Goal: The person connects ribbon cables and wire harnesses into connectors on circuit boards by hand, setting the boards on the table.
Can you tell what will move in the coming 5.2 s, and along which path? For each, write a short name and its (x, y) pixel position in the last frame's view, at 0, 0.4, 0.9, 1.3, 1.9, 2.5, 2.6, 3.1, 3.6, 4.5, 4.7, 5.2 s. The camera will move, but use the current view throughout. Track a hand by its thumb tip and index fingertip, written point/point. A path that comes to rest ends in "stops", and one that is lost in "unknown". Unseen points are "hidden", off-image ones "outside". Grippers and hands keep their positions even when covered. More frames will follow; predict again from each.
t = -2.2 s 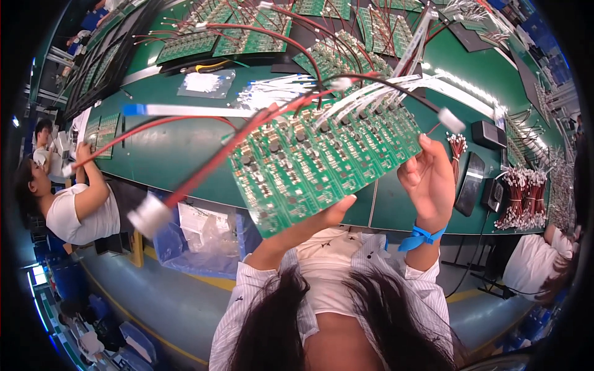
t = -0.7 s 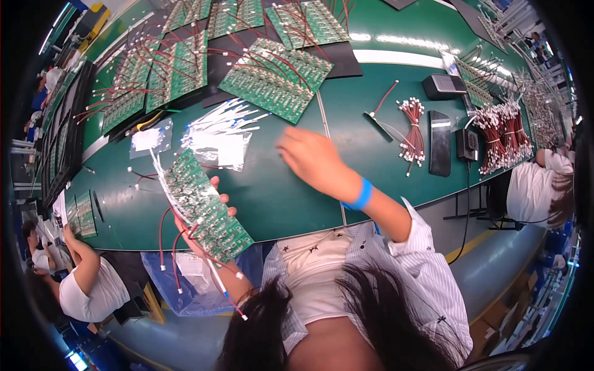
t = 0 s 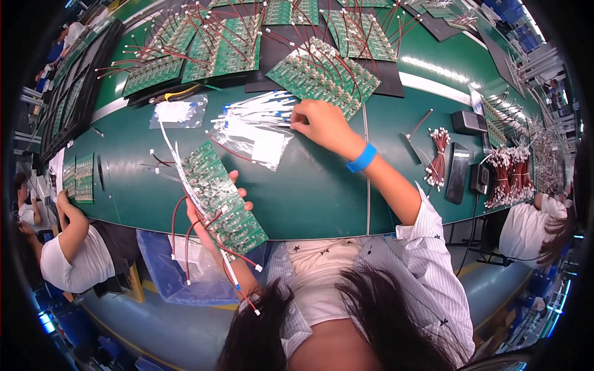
long green circuit board panel with wires and ribbon cables: (223, 199) (227, 197) (276, 171) (283, 178) (286, 176) (291, 175) (295, 175) (302, 174) (333, 177) (352, 188) (351, 187) (342, 184)
white ribbon cable with blue tips: hidden (294, 107) (305, 137) (317, 157) (346, 163) (348, 178) (351, 183) (382, 151) (388, 153) (405, 182) (406, 178) (406, 190)
left hand: (188, 197)/(211, 167) (190, 191)/(214, 161) (235, 152)/(280, 121) (236, 163)/(277, 130) (235, 162)/(284, 127) (241, 154)/(294, 129) (245, 149)/(301, 128) (253, 144)/(313, 128) (289, 142)/(346, 130) (285, 158)/(355, 140) (289, 154)/(355, 137) (291, 149)/(350, 137)
right hand: (298, 125)/(301, 123) (316, 109)/(312, 113) (353, 152)/(343, 143) (362, 170)/(353, 166) (390, 173)/(376, 175) (379, 198)/(357, 194) (378, 206)/(358, 203) (386, 181)/(378, 184) (391, 192)/(395, 179) (363, 211)/(383, 183) (363, 210)/(389, 183) (356, 209)/(379, 193)

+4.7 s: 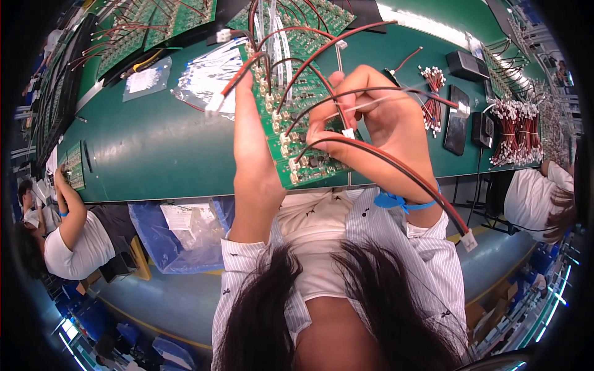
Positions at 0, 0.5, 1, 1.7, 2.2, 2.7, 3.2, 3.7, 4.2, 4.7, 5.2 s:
long green circuit board panel with wires and ribbon cables: (299, 119) (294, 118) (290, 119) (289, 94) (302, 93) (296, 88) (281, 93) (280, 91) (191, 139) (168, 156) (172, 152)
white ribbon cable with blue tips: (371, 103) (375, 120) (370, 106) (379, 169) (370, 178) (370, 178) (345, 173) (349, 168) hidden hidden hidden
left hand: (221, 89)/(294, 56) (228, 85)/(295, 62) (235, 87)/(297, 71) (221, 70)/(309, 56) (242, 58)/(327, 60) (231, 59)/(322, 52) (225, 70)/(294, 52) (221, 69)/(297, 56) (143, 138)/(180, 95) (132, 164)/(150, 124) (138, 159)/(159, 120)
right hand: (318, 147)/(346, 109) (311, 146)/(338, 125) (308, 148)/(326, 125) (328, 170)/(343, 125) (342, 186)/(342, 166) (343, 199)/(343, 170) (337, 196)/(336, 171) (327, 184)/(333, 158) (302, 189)/(289, 185) (245, 55)/(245, 52) (257, 34)/(254, 39)

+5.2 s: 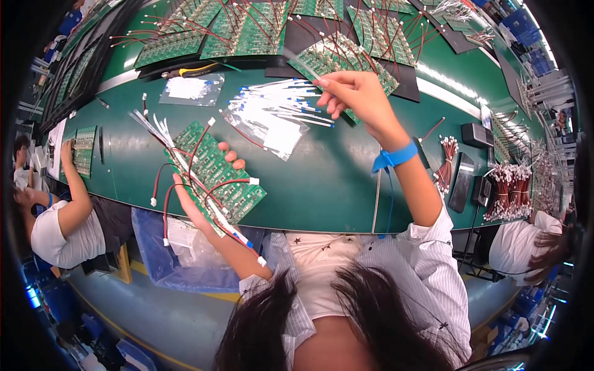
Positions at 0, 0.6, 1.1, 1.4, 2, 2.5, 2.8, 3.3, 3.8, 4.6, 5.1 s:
long green circuit board panel with wires and ribbon cables: (215, 174) (257, 169) (271, 166) (275, 163) (293, 170) (327, 165) (325, 164) (325, 165) (325, 165) (330, 163) (328, 159)
white ribbon cable with blue tips: (306, 68) (365, 95) (413, 160) (391, 124) (388, 146) (391, 217) (393, 216) (389, 217) (398, 219) (396, 223) (388, 225)
left hand: (175, 171)/(209, 137) (214, 154)/(255, 124) (227, 149)/(275, 128) (232, 146)/(292, 129) (252, 138)/(310, 116) (288, 135)/(338, 114) (315, 140)/(302, 113) (310, 143)/(310, 116) (283, 133)/(339, 118) (287, 132)/(352, 124) (284, 129)/(346, 121)
right hand: (325, 84)/(318, 86) (366, 131)/(351, 134) (383, 159)/(373, 151) (387, 149)/(372, 144) (386, 181)/(379, 169) (357, 218)/(365, 207) (358, 222)/(364, 209) (356, 223)/(359, 206) (359, 221)/(371, 208) (359, 217)/(366, 203) (353, 216)/(360, 204)

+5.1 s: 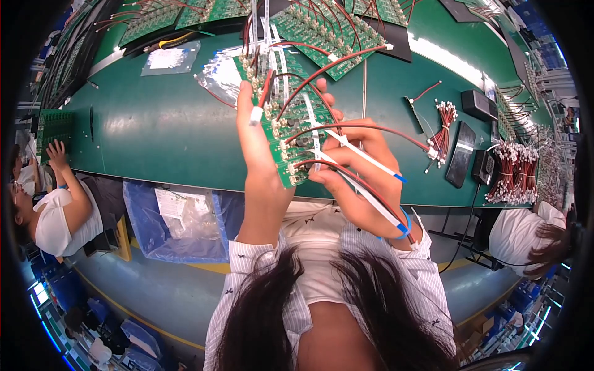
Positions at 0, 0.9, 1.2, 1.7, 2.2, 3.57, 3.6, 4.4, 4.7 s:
long green circuit board panel with wires and ribbon cables: (290, 113) (299, 99) (300, 98) (305, 99) (307, 99) (345, 81) (348, 78) (401, 68) (387, 60)
white ribbon cable with blue tips: (357, 187) (378, 145) (369, 135) (382, 144) (385, 145) hidden hidden hidden hidden
wide green circuit board panel with red wires: (329, 33) (329, 33) (329, 33) (329, 33) (329, 33) (329, 33) (329, 33) (326, 23) (318, 20)
left hand: (240, 84)/(309, 72) (265, 65)/(318, 54) (272, 69)/(318, 57) (269, 76)/(314, 60) (299, 77)/(328, 61) (322, 88)/(348, 83) (321, 89)/(345, 85) (305, 77)/(310, 62) (278, 65)/(283, 53)
right hand: (314, 175)/(321, 161) (325, 154)/(331, 134) (327, 152)/(332, 141) (331, 155)/(332, 142) (331, 156)/(334, 145) (379, 142)/(364, 133) (384, 143)/(368, 133) (420, 102)/(407, 100) (404, 94)/(392, 91)

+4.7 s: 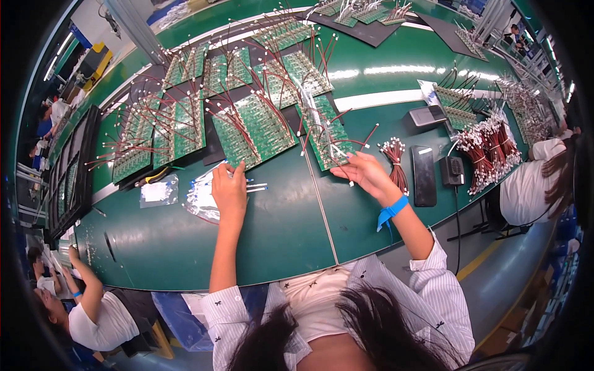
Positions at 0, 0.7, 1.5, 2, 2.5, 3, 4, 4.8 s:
long green circuit board panel with wires and ribbon cables: (325, 132) (315, 122) (315, 126) (395, 103) (539, 126) (513, 126) (500, 120) hidden
left hand: (243, 175)/(242, 164) (242, 168)/(236, 162) (237, 178)/(234, 166) (292, 215)/(296, 205) (330, 237)/(334, 219) (338, 246)/(339, 219) (333, 236)/(334, 220) (347, 261)/(352, 222)
right hand: (350, 154)/(340, 156) (337, 143)/(327, 146) (334, 153)/(325, 147) (417, 139)/(405, 132) (536, 147)/(534, 145) (520, 143)/(518, 142) (508, 130)/(508, 136) (410, 184)/(411, 179)

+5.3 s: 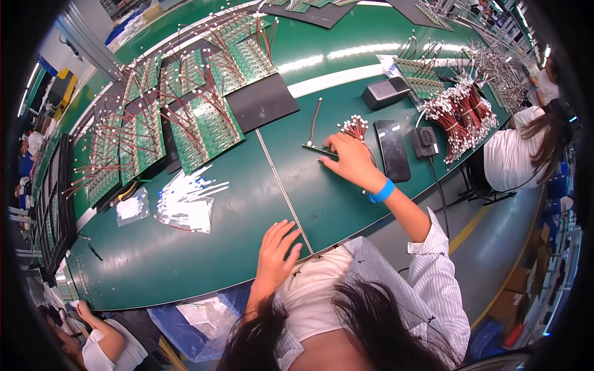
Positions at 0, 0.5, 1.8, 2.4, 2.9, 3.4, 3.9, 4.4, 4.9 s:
small narrow circuit board with red wire and ribbon cable: (320, 151) (315, 182) (298, 229) (266, 207) (287, 181) (383, 106) (389, 111) (387, 110) (412, 115)
left hand: (304, 248)/(302, 230) (303, 187)/(307, 179) (304, 238)/(293, 215) (257, 211)/(258, 192) (274, 179)/(282, 163) (377, 92)/(378, 90) (386, 103)/(388, 101) (386, 94)/(382, 94) (409, 129)/(403, 99)
right hand: (326, 159)/(332, 147) (322, 187)/(323, 178) (323, 235)/(318, 217) (357, 195)/(360, 199) (352, 185)/(353, 191) (327, 191)/(331, 196) (320, 210)/(321, 203) (339, 199)/(340, 195) (350, 199)/(350, 197)

